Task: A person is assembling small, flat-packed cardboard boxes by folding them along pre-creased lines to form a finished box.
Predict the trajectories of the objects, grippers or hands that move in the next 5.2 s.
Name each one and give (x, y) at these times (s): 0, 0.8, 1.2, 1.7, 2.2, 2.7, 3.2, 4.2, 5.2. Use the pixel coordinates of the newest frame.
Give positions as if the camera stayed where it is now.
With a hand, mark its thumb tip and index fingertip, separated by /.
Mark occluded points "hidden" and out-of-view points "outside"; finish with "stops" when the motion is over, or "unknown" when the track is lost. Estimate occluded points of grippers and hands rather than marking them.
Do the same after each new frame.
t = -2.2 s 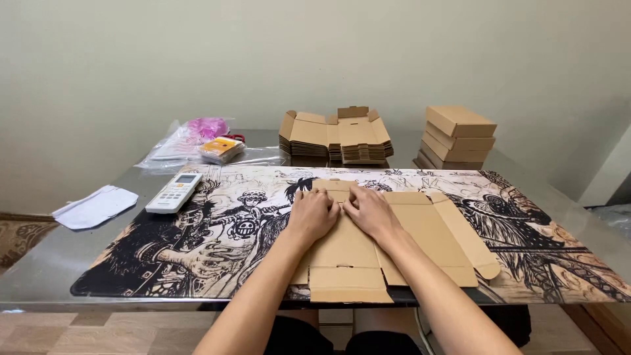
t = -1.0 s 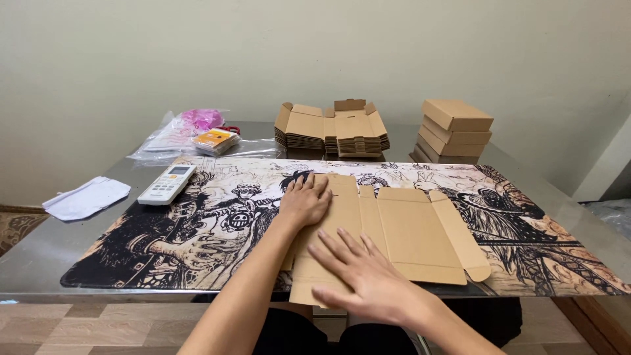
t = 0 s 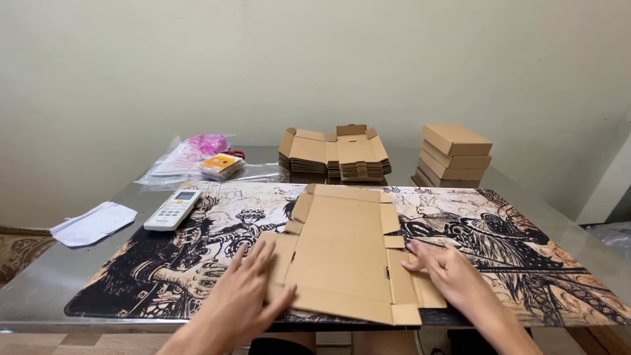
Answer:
flat cardboard box blank: (343, 247) (316, 247) (311, 222) (311, 184) (299, 175) (282, 165) (284, 172) (290, 174) (299, 180)
left hand: (299, 290)/(276, 251) (270, 211)/(257, 213) (253, 191)/(240, 186) (280, 193)/(268, 192) (302, 204)/(304, 204) (302, 200)/(299, 203) (300, 202)/(289, 194) (303, 208)/(291, 196) (306, 212)/(299, 205)
right hand: (412, 247)/(405, 266) (378, 260)/(378, 230) (395, 220)/(404, 200) (364, 200)/(367, 196) (363, 198)/(368, 186) (356, 201)/(356, 194) (353, 200)/(351, 208) (350, 213)/(352, 220) (356, 208)/(356, 209)

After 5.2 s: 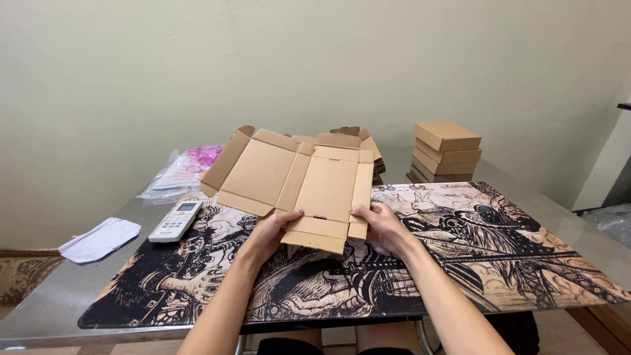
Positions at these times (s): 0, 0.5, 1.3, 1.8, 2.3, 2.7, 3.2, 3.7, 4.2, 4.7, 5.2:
flat cardboard box blank: (294, 185) (299, 189) (311, 191) (311, 191) (314, 195) (316, 192) (313, 191) (328, 173) (325, 162) (321, 168) (315, 170)
left hand: (303, 215)/(296, 209) (306, 218)/(298, 213) (310, 220)/(301, 216) (310, 218)/(311, 219) (308, 219)/(305, 219) (309, 218)/(303, 208) (303, 216)/(299, 208) (264, 176)/(304, 192) (302, 206)/(288, 201) (264, 181)/(273, 183) (281, 197)/(280, 193)
right hand: (350, 208)/(350, 210) (355, 205)/(357, 207) (366, 197)/(371, 202) (375, 194)/(380, 198) (381, 195)/(382, 196) (385, 190)/(384, 198) (384, 187)/(383, 198) (400, 185)/(398, 196) (385, 185)/(386, 195) (388, 190)/(389, 194) (375, 197)/(378, 196)

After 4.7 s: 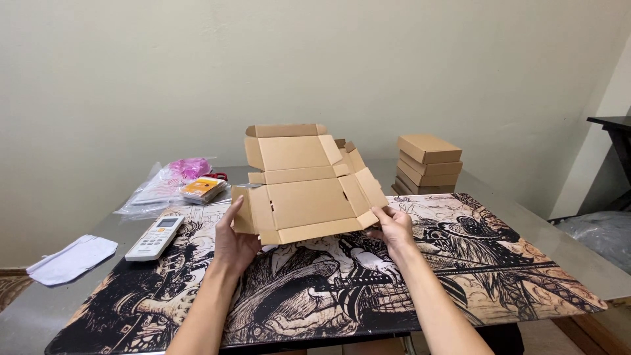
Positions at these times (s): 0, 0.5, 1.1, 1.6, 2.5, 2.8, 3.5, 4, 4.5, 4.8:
flat cardboard box blank: (304, 183) (297, 186) (310, 176) (311, 181) (318, 194) (316, 197) (315, 193) (325, 204) (320, 201) (301, 180)
left hand: (244, 199)/(255, 199) (263, 215)/(262, 209) (270, 213)/(260, 204) (267, 217)/(258, 213) (271, 220)/(264, 218) (268, 220)/(261, 217) (267, 216)/(261, 219) (273, 220)/(267, 220) (271, 216)/(264, 216) (257, 211)/(252, 214)
right hand: (370, 205)/(372, 209) (358, 212)/(361, 211) (360, 207)/(366, 209) (363, 214)/(366, 214) (373, 206)/(375, 206) (370, 207)/(374, 208) (367, 211)/(370, 210) (356, 225)/(361, 220) (357, 215)/(364, 208) (359, 209)/(361, 208)

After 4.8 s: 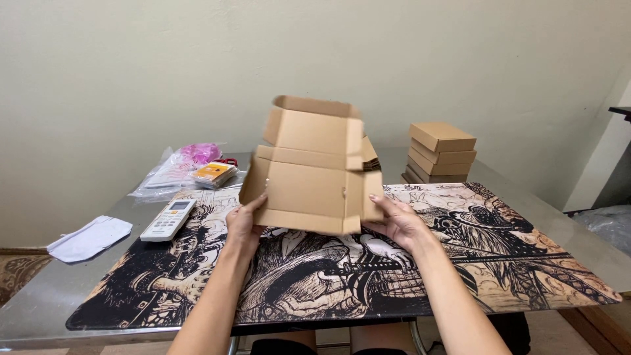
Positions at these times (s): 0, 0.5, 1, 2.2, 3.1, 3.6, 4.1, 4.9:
flat cardboard box blank: (312, 166) (318, 165) (326, 155) (323, 160) (325, 159) (336, 162) (352, 176) (349, 184)
left hand: (268, 197)/(262, 200) (275, 194)/(268, 196) (284, 197)/(281, 193) (334, 222)/(325, 215) (341, 228)/(324, 223) (340, 231)/(323, 217) (336, 222)/(322, 208) (303, 198)/(291, 202)
right hand: (370, 196)/(371, 196) (348, 224)/(358, 205) (347, 216)/(362, 202) (346, 201)/(361, 201) (365, 191)/(378, 196) (360, 205)/(365, 204) (354, 215)/(361, 210) (345, 225)/(347, 216)

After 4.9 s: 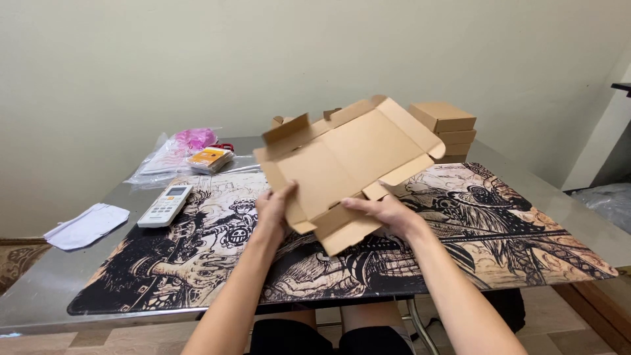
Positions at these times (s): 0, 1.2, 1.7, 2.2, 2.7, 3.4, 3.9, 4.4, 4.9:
flat cardboard box blank: (347, 166) (318, 150) (323, 135) (335, 144) (338, 139) (338, 142) (335, 150) (331, 151) (330, 152)
left hand: (300, 180)/(289, 185) (253, 179)/(248, 188) (274, 178)/(261, 180) (305, 202)/(296, 186) (309, 190)/(295, 177) (300, 183)/(289, 174) (299, 190)/(286, 178) stops
right hand: (343, 207)/(345, 198) (375, 170)/(359, 176) (358, 189)/(366, 175) (387, 172)/(396, 169) (395, 167)/(405, 166) (394, 168)/(403, 166) (391, 170)/(400, 169) (383, 171)/(393, 169) (384, 171)/(392, 169)

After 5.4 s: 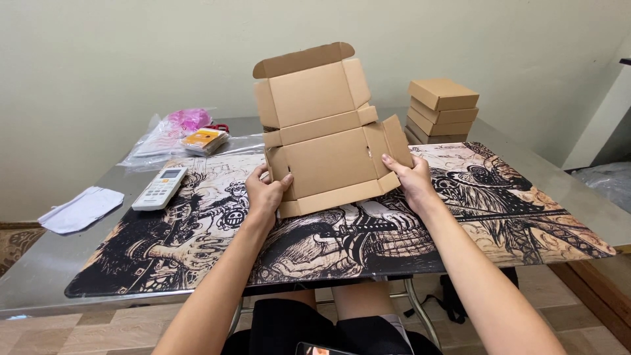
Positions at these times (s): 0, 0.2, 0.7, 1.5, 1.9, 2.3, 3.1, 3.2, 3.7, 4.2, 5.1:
flat cardboard box blank: (323, 134) (329, 133) (319, 140) (314, 153) (283, 123) (296, 120) (294, 125) (295, 127) (293, 128) stops
left hand: (292, 177)/(275, 162) (297, 175)/(274, 154) (276, 154)/(267, 154) (280, 175)/(279, 170) (289, 153)/(282, 153) (298, 156)/(297, 160) (300, 163)/(301, 166) (296, 160)/(297, 162) (293, 163)/(293, 169) (301, 169)/(283, 168) (290, 159)/(294, 167)
right hand: (379, 152)/(388, 151) (384, 151)/(394, 150) (374, 152)/(386, 152) (379, 157)/(386, 153) (389, 130)/(359, 143) (342, 176)/(345, 175) (348, 170)/(351, 172) stops

